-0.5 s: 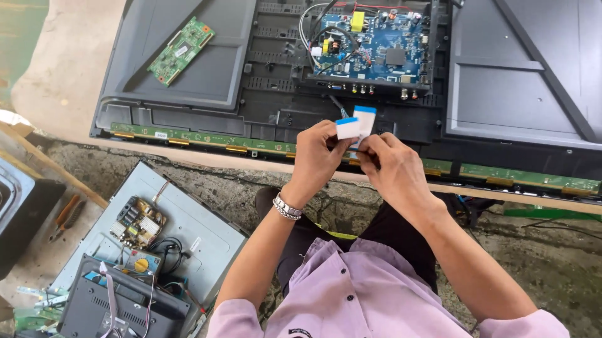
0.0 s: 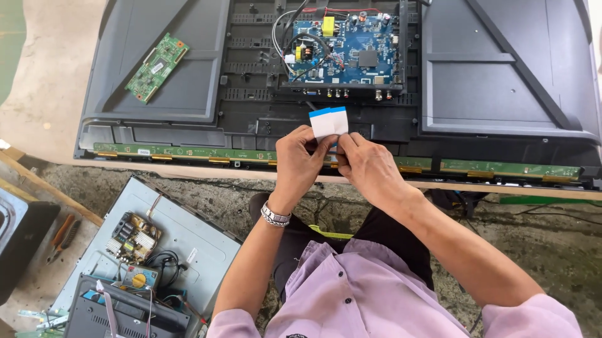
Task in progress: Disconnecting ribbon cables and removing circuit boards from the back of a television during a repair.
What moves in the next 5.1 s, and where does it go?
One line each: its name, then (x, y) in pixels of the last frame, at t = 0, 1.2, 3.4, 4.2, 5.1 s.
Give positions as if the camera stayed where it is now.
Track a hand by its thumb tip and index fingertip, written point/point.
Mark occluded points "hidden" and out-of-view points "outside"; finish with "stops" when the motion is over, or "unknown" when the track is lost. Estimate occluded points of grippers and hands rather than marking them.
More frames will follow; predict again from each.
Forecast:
white ribbon cables with blue ends: (329, 124) (125, 305) hidden hidden (186, 284)
long narrow green circuit strip: (207, 154) hidden (141, 259) hidden hidden
left hand: (333, 135)/(334, 130) (142, 299)/(146, 308) (143, 253)/(145, 248) unknown
right hand: (348, 163)/(346, 155) (329, 154)/(327, 153) (245, 281)/(237, 268) (562, 192)/(565, 185) outside

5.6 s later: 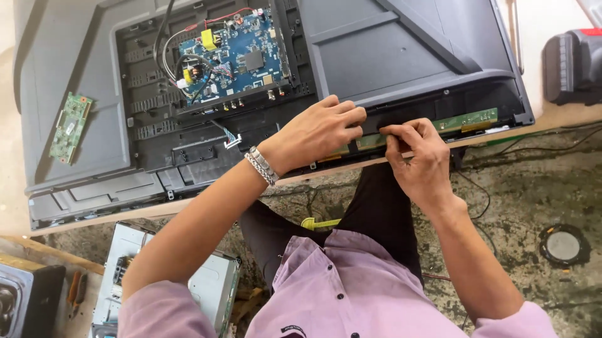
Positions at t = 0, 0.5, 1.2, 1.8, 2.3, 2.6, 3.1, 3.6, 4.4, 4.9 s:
long narrow green circuit strip: (373, 142) (373, 142) (373, 142) (361, 147) (366, 147) (367, 156) (398, 155) (348, 231) outside hidden
small green circuit board: (71, 128) (71, 128) (71, 128) (71, 128) (71, 128) (71, 128) (71, 128) (71, 128) (71, 128) (76, 117)
left hand: (350, 132)/(353, 133) (361, 129)/(354, 132) (336, 238)/(327, 235) (243, 198)/(244, 181) (254, 171)/(250, 166) (254, 182)/(255, 180) (261, 191)/(257, 186) (216, 272)/(216, 267) outside (88, 135)/(62, 126)
right hand: (396, 135)/(385, 127) (396, 135)/(386, 130) (370, 167)/(372, 152) (475, 153)/(481, 142) (490, 119)/(502, 116) (500, 124)/(510, 123) (515, 130)/(516, 136) unknown

